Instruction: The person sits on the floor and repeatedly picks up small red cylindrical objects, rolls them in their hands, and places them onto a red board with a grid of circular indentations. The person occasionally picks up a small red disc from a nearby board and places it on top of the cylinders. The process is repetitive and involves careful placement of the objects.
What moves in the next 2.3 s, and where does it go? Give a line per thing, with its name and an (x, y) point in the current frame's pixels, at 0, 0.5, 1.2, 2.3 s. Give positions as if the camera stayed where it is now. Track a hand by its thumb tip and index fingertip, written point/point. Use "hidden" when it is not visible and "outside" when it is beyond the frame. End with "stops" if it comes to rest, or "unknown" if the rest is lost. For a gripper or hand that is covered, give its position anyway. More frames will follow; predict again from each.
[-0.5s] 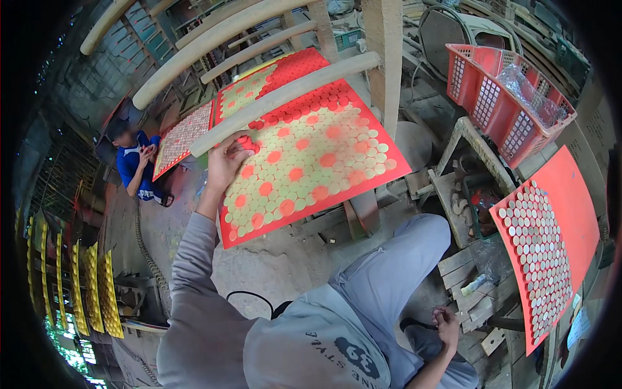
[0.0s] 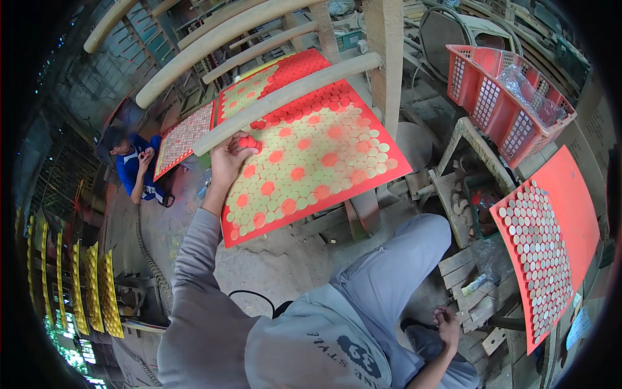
stack of small red discs: (249, 144) (253, 143) (252, 145) (457, 291)
left hand: (255, 150)/(247, 134) (258, 154)/(251, 132) (261, 129)/(262, 136) (479, 263)/(471, 278)
right hand: (436, 312)/(438, 309) (437, 312)/(437, 310) (437, 313)/(437, 310) (451, 321)/(483, 292)

